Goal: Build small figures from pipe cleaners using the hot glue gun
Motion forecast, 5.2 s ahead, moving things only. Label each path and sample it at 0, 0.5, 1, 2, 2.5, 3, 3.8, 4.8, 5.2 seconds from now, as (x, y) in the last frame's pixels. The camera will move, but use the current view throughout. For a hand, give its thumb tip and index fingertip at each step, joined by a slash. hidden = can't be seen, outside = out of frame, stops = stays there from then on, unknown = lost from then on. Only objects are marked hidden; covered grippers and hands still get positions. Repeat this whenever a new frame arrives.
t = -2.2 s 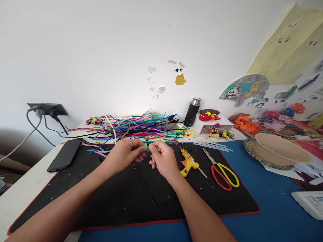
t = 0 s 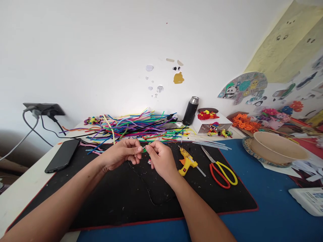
small green pipe cleaner piece: (144, 149) (143, 151) (144, 149) (146, 148) (145, 149) (145, 150) (146, 149) (146, 143) (145, 145)
left hand: (145, 149)/(139, 153) (147, 152)/(139, 155) (147, 145)/(142, 150) (149, 146)/(141, 150) (149, 147)/(142, 149) (149, 147)/(141, 149) (149, 149)/(142, 150) (146, 142)/(144, 144) (147, 143)/(143, 146)

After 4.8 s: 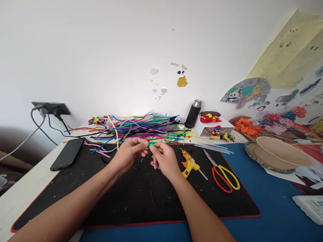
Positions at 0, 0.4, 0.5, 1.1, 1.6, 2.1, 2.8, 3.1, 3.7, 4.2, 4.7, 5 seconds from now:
small green pipe cleaner piece: (150, 145) (149, 147) (149, 147) (142, 158) (149, 145) (148, 147) (143, 156) (149, 149) (147, 151) (149, 147) stops
left hand: (151, 143)/(147, 145) (151, 145)/(146, 147) (152, 146)/(147, 147) (143, 158)/(142, 159) (151, 149)/(148, 149) (151, 150)/(147, 151) (146, 157)/(143, 159) (151, 151)/(147, 154) (150, 153)/(149, 152) (153, 150)/(147, 147) (151, 152)/(145, 152) (153, 151)/(146, 151)
right hand: (150, 146)/(152, 152) (150, 147)/(150, 152) (150, 148)/(150, 152) (143, 158)/(144, 164) (151, 146)/(152, 150) (151, 147)/(151, 152) (145, 156)/(147, 160) (149, 149)/(151, 153) (148, 148)/(150, 156) (150, 146)/(151, 150) stops

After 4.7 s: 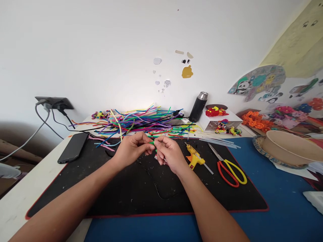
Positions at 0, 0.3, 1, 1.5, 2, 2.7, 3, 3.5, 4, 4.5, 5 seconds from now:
left hand: (155, 146)/(149, 146) (157, 145)/(150, 145) (158, 145)/(151, 145) (159, 143)/(153, 142) (157, 142)/(152, 144) (154, 143)/(151, 148) (156, 141)/(150, 145) (155, 141)/(149, 146) (155, 142)/(147, 151) (157, 142)/(146, 151) (154, 142)/(148, 149)

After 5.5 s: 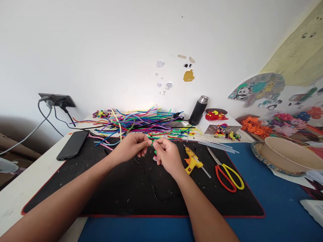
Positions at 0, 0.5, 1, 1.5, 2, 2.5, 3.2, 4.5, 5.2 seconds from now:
left hand: (154, 142)/(148, 148) (151, 144)/(153, 144) (151, 144)/(153, 145) (153, 144)/(155, 144) (152, 144)/(151, 147) (154, 147)/(156, 142) (152, 145)/(152, 148) (155, 143)/(148, 149) (150, 145)/(153, 144)

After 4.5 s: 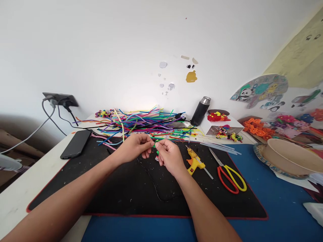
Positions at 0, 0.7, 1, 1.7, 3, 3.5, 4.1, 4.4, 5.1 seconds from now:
small green pipe cleaner piece: (154, 144) (153, 143) (156, 145) (162, 147) stops
small green pipe cleaner piece: (157, 153) (157, 153) (157, 153) (157, 153) (157, 153) (157, 153) (162, 152) (160, 143) (156, 143)
left hand: (159, 143)/(151, 149) (153, 145)/(155, 144) (155, 146)/(154, 146) (159, 146)/(158, 148) (159, 146)/(159, 146) (161, 146)/(163, 147) (160, 153)/(161, 154) (161, 145)/(157, 143) (159, 143)/(156, 142)
right hand: (156, 143)/(157, 148) (156, 142)/(157, 148) (167, 135)/(165, 139) (169, 134)/(166, 139) (170, 132)/(168, 138) (170, 132)/(168, 138) (169, 133)/(166, 138) (170, 132)/(167, 138) (158, 140)/(158, 146)

